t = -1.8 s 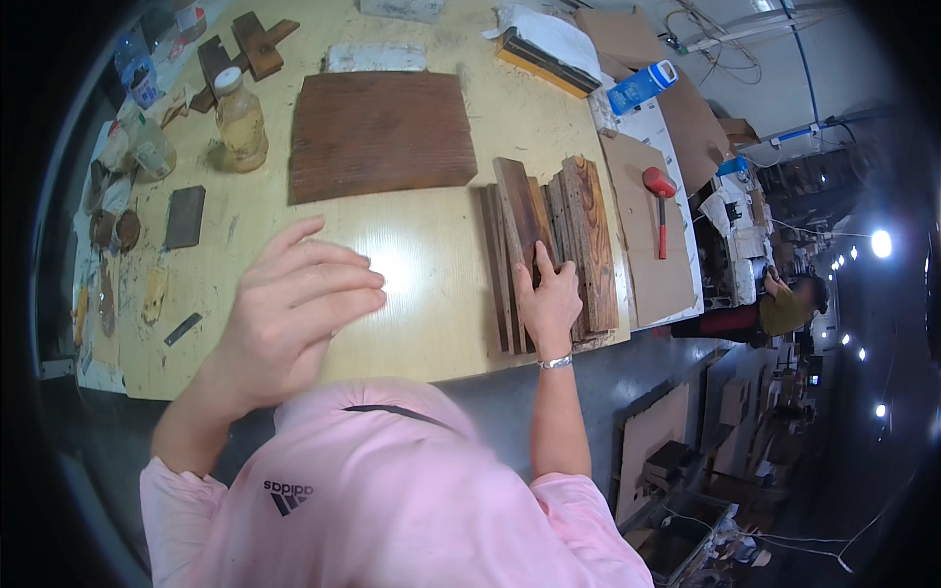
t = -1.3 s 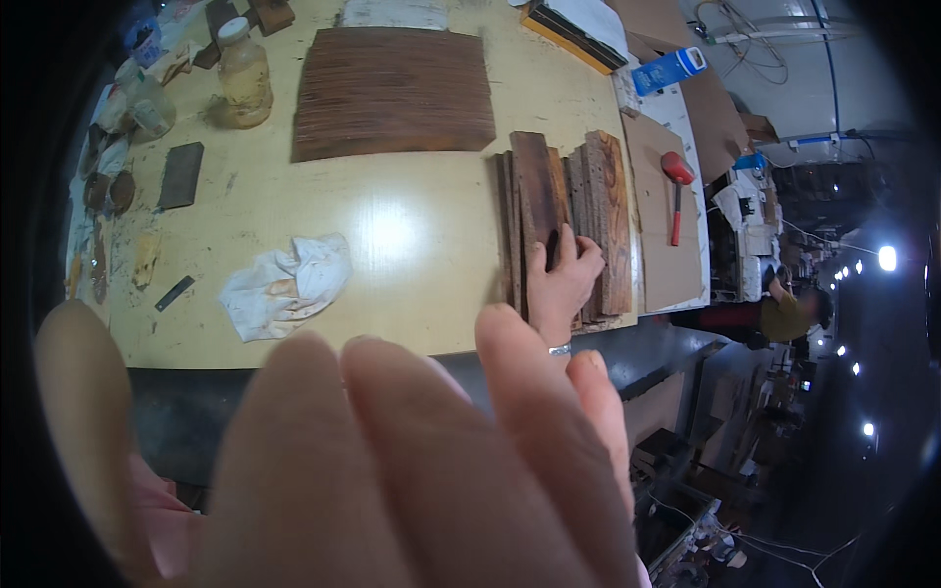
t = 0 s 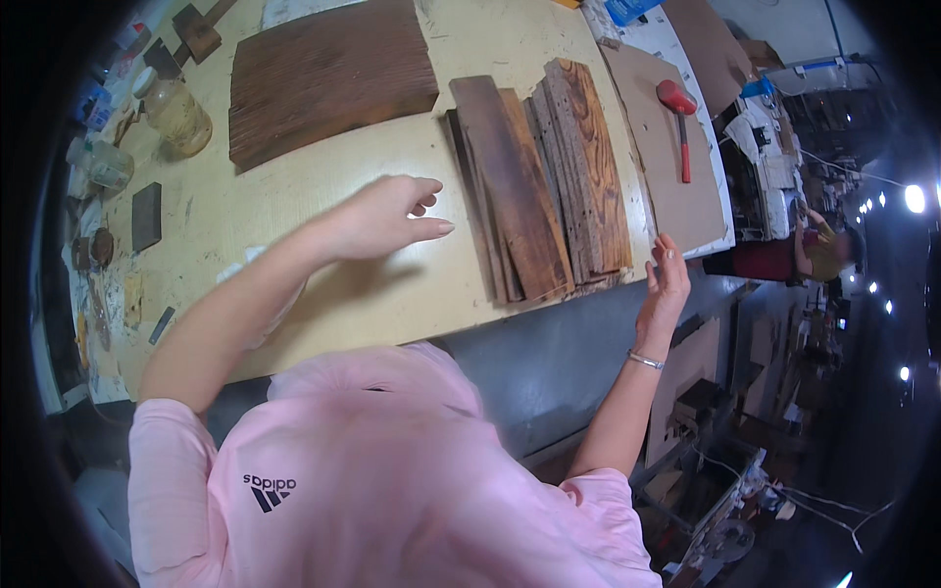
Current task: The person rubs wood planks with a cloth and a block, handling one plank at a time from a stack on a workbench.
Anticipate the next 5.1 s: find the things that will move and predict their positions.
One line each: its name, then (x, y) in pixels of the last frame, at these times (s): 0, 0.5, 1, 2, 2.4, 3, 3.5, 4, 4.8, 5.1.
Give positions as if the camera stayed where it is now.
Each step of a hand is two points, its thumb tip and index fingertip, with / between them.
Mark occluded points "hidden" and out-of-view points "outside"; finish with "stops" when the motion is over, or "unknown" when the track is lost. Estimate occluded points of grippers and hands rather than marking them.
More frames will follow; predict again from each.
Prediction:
stained white cloth: (244, 270) (244, 270) (244, 270) (244, 270) (244, 270) (248, 294) (261, 212) (237, 255) (247, 255) (239, 255)
dark brown wood plank: (509, 187) (524, 195) (527, 189) (519, 193) (515, 174) (399, 246) (351, 279) (535, 176) (531, 184) (531, 184)
golden knotted wood plank: hidden hidden hidden hidden hidden hidden hidden hidden (332, 131) (330, 162)
left hand: (443, 222)/(433, 186) (511, 199)/(468, 160) (500, 167)/(506, 179) (501, 130)/(476, 93) (470, 111)/(461, 96) (246, 303)/(247, 274) (264, 204)/(263, 193) (232, 250)/(226, 237) (243, 258)/(230, 244) (244, 261)/(229, 248)
right hand: (668, 250)/(661, 233) (608, 177)/(561, 181) (593, 179)/(545, 179) (581, 251)/(590, 209) (507, 251)/(544, 185) (422, 293)/(425, 226) (386, 318)/(364, 254) (517, 208)/(558, 172) (368, 136)/(373, 110) (353, 164)/(367, 158)

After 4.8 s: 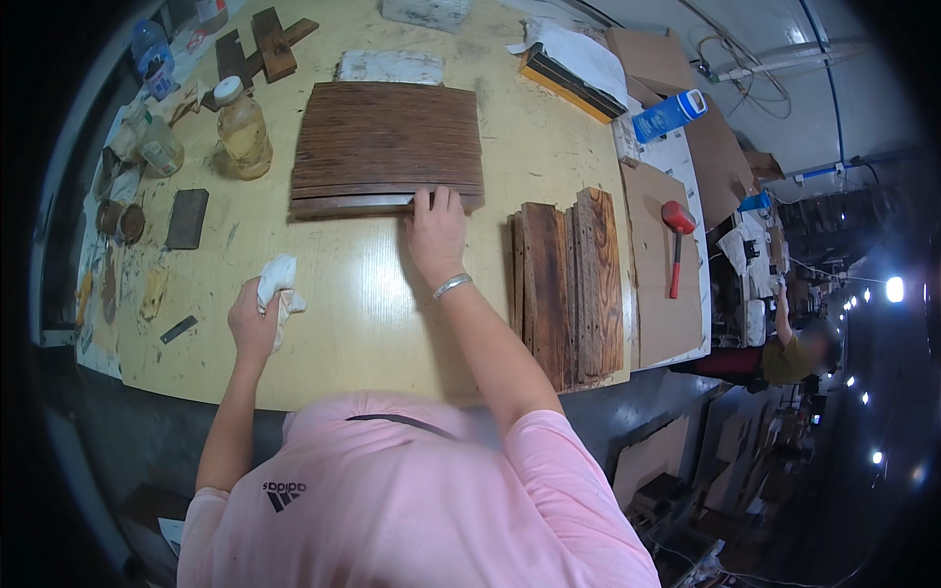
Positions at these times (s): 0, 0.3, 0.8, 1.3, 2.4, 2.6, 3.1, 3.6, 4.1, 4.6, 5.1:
stained white cloth: (278, 294) (273, 293) (247, 200) (239, 217) (314, 294) (414, 313) (415, 316) (280, 223) (290, 282) (290, 282) (291, 265)
golden knotted wood plank: (382, 206) (377, 235) (368, 288) (384, 261) (459, 231) (395, 264) (387, 261) (393, 278) (390, 293) (451, 268) (548, 295)
left hand: (273, 295)/(262, 277) (276, 299)/(264, 282) (267, 197)/(263, 163) (232, 192)/(233, 170) (309, 282)/(317, 246) (398, 299)/(416, 253) (410, 324)/(430, 273) (277, 195)/(278, 173) (313, 211)/(318, 186) (295, 219)/(294, 227) (280, 272)/(275, 246)
right hand: (413, 219)/(423, 197) (398, 244)/(410, 240) (415, 310)/(427, 317) (416, 314)/(416, 306) (474, 247)/(448, 233) (435, 279)/(394, 292) (428, 288)/(387, 296) (453, 308)/(393, 329) (432, 337)/(398, 338) (471, 333)/(478, 300) (487, 285)/(505, 259)

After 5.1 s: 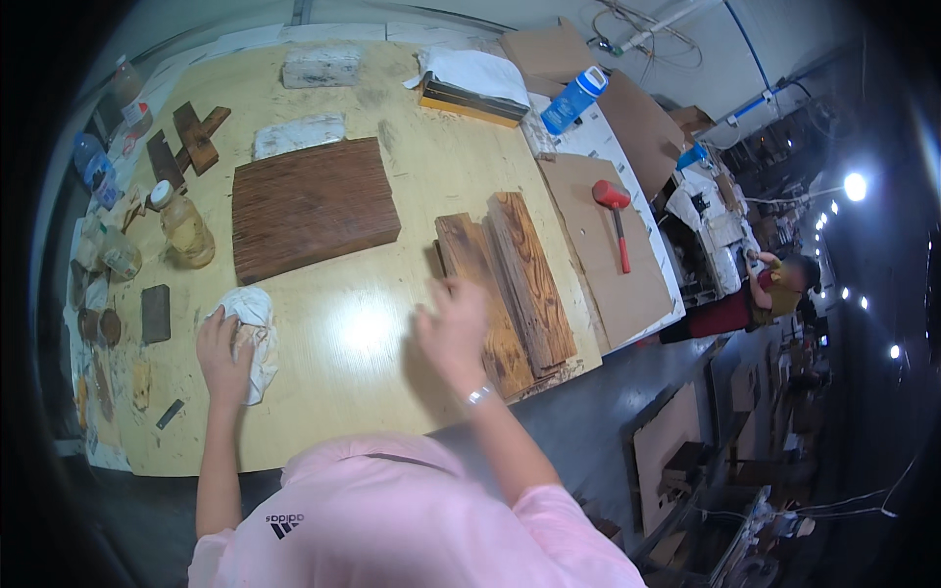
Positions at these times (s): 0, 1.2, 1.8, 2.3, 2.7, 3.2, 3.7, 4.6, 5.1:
stained white cloth: (251, 335) (193, 282) (186, 279) (202, 285) (356, 420) (239, 267) (181, 340) stops
yellow sponge block: (141, 384) (141, 384) (141, 384) (141, 384) (141, 384) (141, 384) (141, 384) (348, 396) (323, 352)
dark-blotched wood plank: hidden (307, 344) (338, 324) (320, 357) (379, 258) (321, 294) (326, 289) (295, 303) (300, 314)
left hand: (244, 344)/(234, 322) (179, 272)/(177, 259) (180, 279)/(184, 262) (251, 273)/(244, 240) (352, 421)/(375, 406) (281, 280)/(277, 246) (227, 340)/(227, 337) (339, 408)/(326, 375) (320, 363)/(311, 336)
right hand: (422, 310)/(431, 281) (364, 362)/(377, 366) (359, 372)/(358, 355) (354, 362)/(330, 373) (410, 272)/(370, 276) (355, 295)/(321, 312) (367, 298)/(325, 315) (329, 297)/(293, 318) (336, 313)/(300, 335)

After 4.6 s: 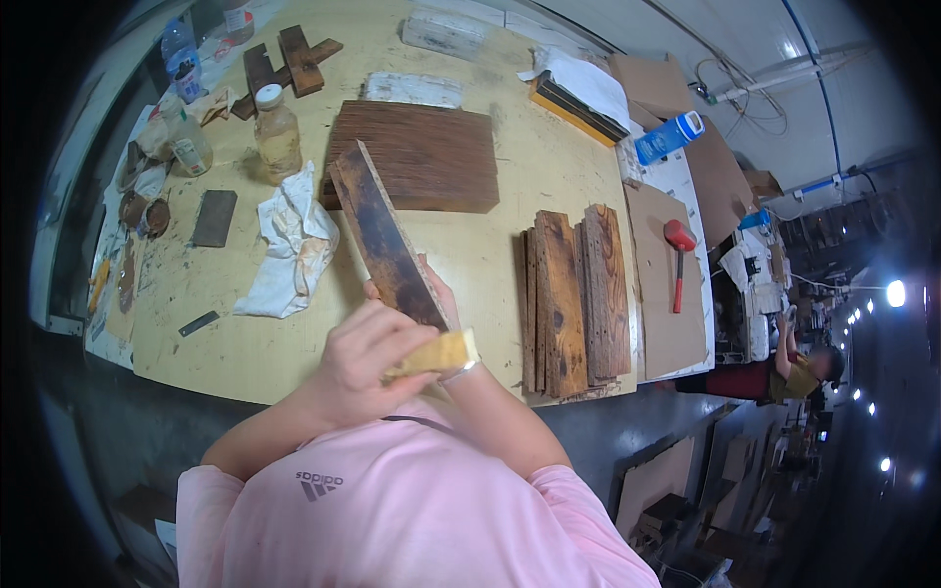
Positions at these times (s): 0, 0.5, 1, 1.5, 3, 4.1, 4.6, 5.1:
yellow sponge block: (435, 354) (425, 307) (289, 169) (345, 245) (328, 170) (321, 186) (362, 246) (404, 296)
dark-blotched wood plank: (388, 250) (391, 262) (388, 284) (409, 250) (424, 275) (428, 296) (437, 299) (436, 286)
left hand: (416, 365)/(421, 328) (410, 315)/(412, 285) (287, 185)/(278, 165) (339, 265)/(334, 230) (326, 192)/(321, 163) (324, 222)/(320, 187) (355, 273)/(349, 239) (384, 307)/(392, 277)
right hand: (425, 254)/(382, 264) (426, 272)/(384, 282) (445, 281)/(374, 295) (426, 277)/(401, 244) (453, 320)/(427, 283) (467, 346)/(435, 313) (475, 352)/(443, 316) (470, 334)/(434, 300)

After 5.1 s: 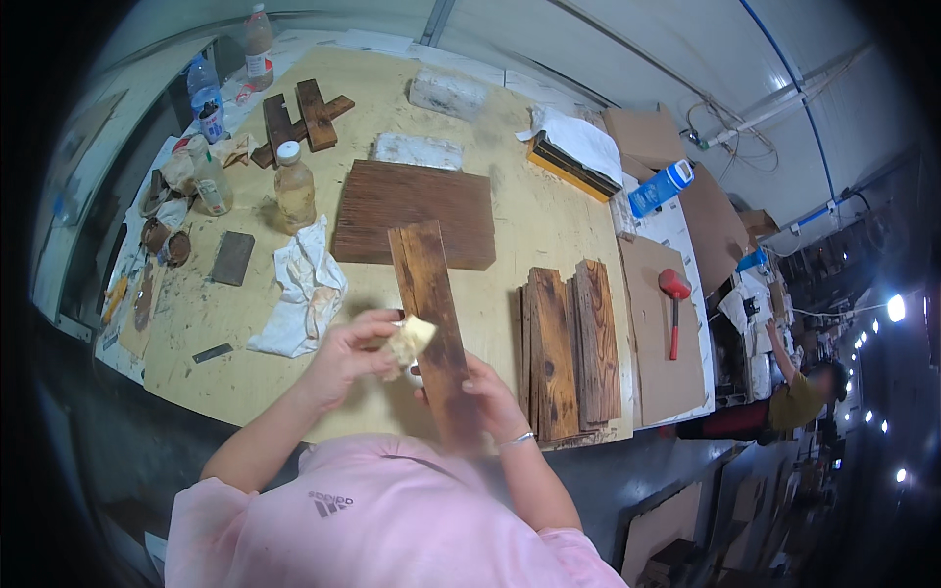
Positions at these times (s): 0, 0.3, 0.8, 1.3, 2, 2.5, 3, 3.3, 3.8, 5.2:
yellow sponge block: (407, 341) (415, 325) (434, 422) (361, 221) (376, 260) (361, 269) (328, 277) (332, 288) (339, 308) (403, 383)
dark-blotched wood plank: (437, 335) (444, 334) (465, 309) (431, 343) (439, 360) (439, 363) (454, 352) (546, 350) (555, 351) (555, 351)
left hand: (389, 351)/(398, 326) (400, 339)/(412, 312) (414, 420)/(428, 396) (359, 242)/(356, 219) (368, 273)/(372, 246) (351, 285)/(357, 255) (323, 297)/(326, 268) (323, 307)/(327, 284) (332, 323)/(335, 300) (395, 390)/(393, 365)
right hand: (467, 379)/(435, 348) (452, 361)/(424, 337) (475, 314)/(477, 296) (447, 358)/(445, 332) (469, 379)/(463, 358) (473, 384)/(468, 360) (483, 379)/(485, 355) (546, 358)/(561, 339) (513, 341)/(531, 319) (424, 329)/(415, 336)

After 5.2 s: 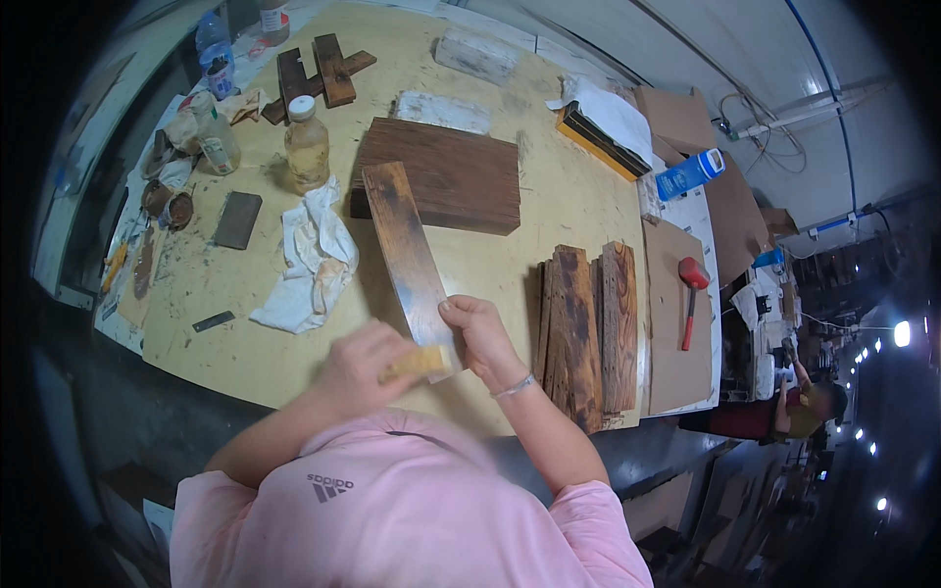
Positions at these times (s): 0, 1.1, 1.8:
yellow sponge block: (416, 363) (483, 421) (219, 272)
amber brown wood plank: (412, 269) (430, 323) (460, 352)
left hand: (407, 369)/(407, 344) (403, 426)/(445, 377) (214, 274)/(215, 270)
right hand: (440, 303)/(430, 310) (477, 377)/(479, 378) (492, 387)/(492, 400)

